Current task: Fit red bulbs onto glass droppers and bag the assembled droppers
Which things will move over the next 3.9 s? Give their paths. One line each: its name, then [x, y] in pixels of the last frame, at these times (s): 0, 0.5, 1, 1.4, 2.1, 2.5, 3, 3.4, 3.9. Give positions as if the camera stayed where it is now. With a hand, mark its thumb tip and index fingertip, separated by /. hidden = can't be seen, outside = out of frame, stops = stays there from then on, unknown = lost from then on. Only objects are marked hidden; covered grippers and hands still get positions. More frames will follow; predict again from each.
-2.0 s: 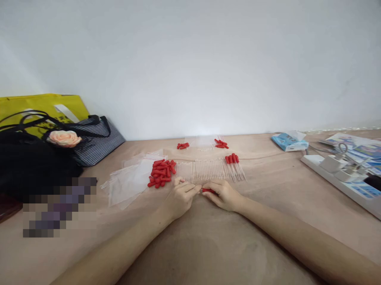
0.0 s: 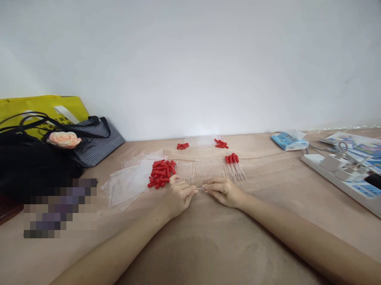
red rubber bulb: [208, 188] [210, 187] [211, 183] [212, 180] [244, 151] [240, 158] [240, 159] [241, 159] hidden
clear glass dropper tube: [199, 188] [200, 187] [200, 187] [200, 185] [247, 166] [245, 170] hidden hidden hidden
left hand: [196, 190]/[197, 193] [196, 188]/[197, 192] [196, 188]/[196, 193] [196, 188]/[197, 192] [196, 186]/[197, 185] [196, 187]/[196, 189] stops
right hand: [208, 192]/[200, 191] [210, 189]/[199, 186] [211, 186]/[208, 183] [210, 183]/[209, 179] [239, 156]/[240, 153] [239, 158]/[240, 159] [227, 163]/[237, 154] [231, 161]/[238, 155] [229, 165]/[231, 166]

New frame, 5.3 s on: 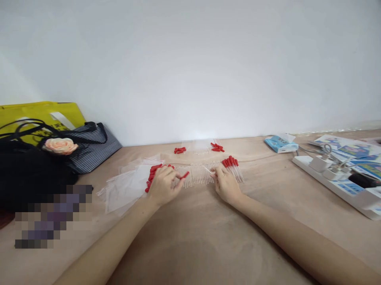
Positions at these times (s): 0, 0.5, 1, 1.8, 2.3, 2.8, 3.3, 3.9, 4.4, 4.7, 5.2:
red rubber bulb: [185, 176] [195, 197] [192, 190] [193, 192] [195, 197] [196, 193] [197, 195] [198, 186] [223, 161] stops
clear glass dropper tube: [209, 171] [207, 188] [205, 188] [202, 194] [204, 198] [207, 193] [205, 195] [208, 187] [227, 170] hidden hidden
left hand: [182, 179]/[179, 182] [198, 202]/[195, 196] [194, 191]/[194, 191] [196, 194]/[198, 195] [198, 197]/[199, 200] [198, 197]/[200, 194] [199, 195]/[201, 196] [196, 192]/[198, 185] [193, 191]/[193, 191] stops
right hand: [214, 175]/[211, 173] [212, 190]/[206, 187] [211, 193]/[203, 190] [207, 198]/[202, 196] [208, 198]/[202, 198] [208, 196]/[204, 192] [208, 196]/[203, 195] [214, 189]/[209, 189] [226, 169]/[225, 169] [224, 169]/[223, 168] [223, 170]/[223, 171]

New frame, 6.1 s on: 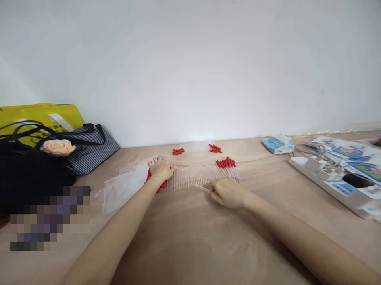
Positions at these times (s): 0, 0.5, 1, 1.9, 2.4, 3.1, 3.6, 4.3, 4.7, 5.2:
red rubber bulb: hidden [190, 191] [191, 197] [187, 191] [190, 195] [192, 194] [194, 197] [209, 164] [219, 164] [218, 164]
clear glass dropper tube: [204, 188] [204, 186] [202, 186] [198, 190] [199, 195] [201, 194] [202, 197] [218, 172] hidden hidden
left hand: [176, 167]/[168, 167] [190, 189]/[190, 190] [194, 198]/[197, 198] [191, 191]/[193, 191] [193, 196]/[195, 199] [194, 196]/[197, 192] [196, 198]/[199, 199] [193, 194]/[192, 180] [190, 194]/[192, 193] [183, 187]/[183, 186]
right hand: [212, 192]/[214, 191] [212, 188]/[213, 190] [214, 188]/[205, 187] [206, 195]/[198, 190] [210, 195]/[201, 195] [206, 195]/[202, 194] [206, 196]/[204, 197] [219, 176]/[217, 179] [221, 167]/[223, 167] [221, 172]/[219, 168]

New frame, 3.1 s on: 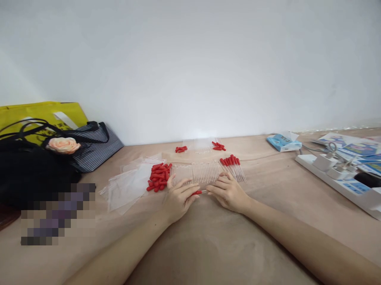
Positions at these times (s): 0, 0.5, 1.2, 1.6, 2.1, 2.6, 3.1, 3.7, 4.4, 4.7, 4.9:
red rubber bulb: [197, 192] [199, 195] [214, 161] [223, 161] stops
clear glass dropper tube: [206, 192] [207, 195] [223, 170] hidden hidden hidden [229, 172] stops
red rubber bulb: hidden hidden hidden hidden hidden hidden [155, 168] [199, 194] [196, 190] stops
clear glass dropper tube: hidden hidden hidden hidden hidden hidden [209, 181] [211, 183] [208, 189] [206, 190] [205, 192]
left hand: [198, 194]/[201, 190] [200, 196]/[203, 197] [196, 192]/[195, 178] [193, 192]/[196, 191] [187, 184]/[186, 184] [161, 168]/[162, 167] [159, 167]/[162, 164] [194, 196]/[199, 193] [198, 192]/[200, 192] stops
right hand: [210, 193]/[206, 191] [210, 194]/[208, 195] [223, 173]/[221, 176] [225, 164]/[227, 164] [225, 169]/[223, 165] [223, 171]/[224, 170] [224, 188]/[212, 182] [218, 185]/[213, 183] [213, 193]/[208, 192] [211, 195]/[205, 192] [211, 196]/[204, 193]

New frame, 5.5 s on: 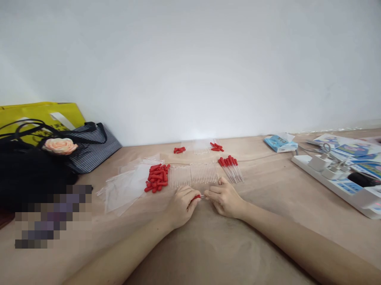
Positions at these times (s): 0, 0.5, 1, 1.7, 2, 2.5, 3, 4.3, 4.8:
red rubber bulb: [197, 196] [192, 193] [194, 191] [217, 163] stops
clear glass dropper tube: [205, 197] [204, 192] [205, 191] [222, 173] hidden hidden hidden [224, 173] [224, 173]
red rubber bulb: hidden hidden hidden hidden hidden hidden [183, 179] [194, 192] [195, 194]
clear glass dropper tube: hidden hidden hidden hidden hidden hidden [215, 174] [204, 191] [203, 194]
left hand: [199, 198]/[201, 200] [197, 196]/[198, 195] [195, 194]/[197, 185] [193, 195]/[194, 193] [174, 178]/[173, 179] [166, 185]/[163, 184] [183, 181]/[182, 182] [197, 194]/[199, 192] [197, 196]/[199, 197]
right hand: [210, 196]/[206, 199] [210, 195]/[206, 193] [209, 192]/[205, 190] [221, 169]/[219, 173] [220, 170]/[220, 171] [218, 170]/[217, 169] [223, 181]/[216, 178] [212, 196]/[206, 194] [210, 198]/[202, 196]

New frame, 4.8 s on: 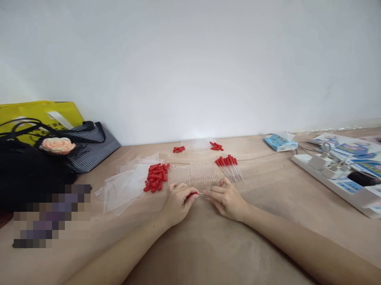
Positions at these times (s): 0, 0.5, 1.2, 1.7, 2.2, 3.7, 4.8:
red rubber bulb: [194, 194] [195, 199] [193, 195] [194, 196] [197, 178] hidden [217, 163]
clear glass dropper tube: [203, 194] [204, 198] [204, 194] [204, 195] [208, 183] hidden [224, 173]
red rubber bulb: hidden hidden hidden hidden hidden [153, 172] [193, 190]
left hand: [197, 195]/[198, 197] [199, 200]/[200, 203] [197, 198]/[197, 197] [199, 197]/[199, 200] [192, 188]/[192, 178] [163, 174]/[162, 174] [196, 194]/[201, 188]
right hand: [210, 197]/[202, 195] [209, 198]/[205, 201] [210, 196]/[206, 196] [209, 197]/[206, 198] [214, 185]/[211, 188] [217, 169]/[217, 168] [220, 188]/[210, 184]

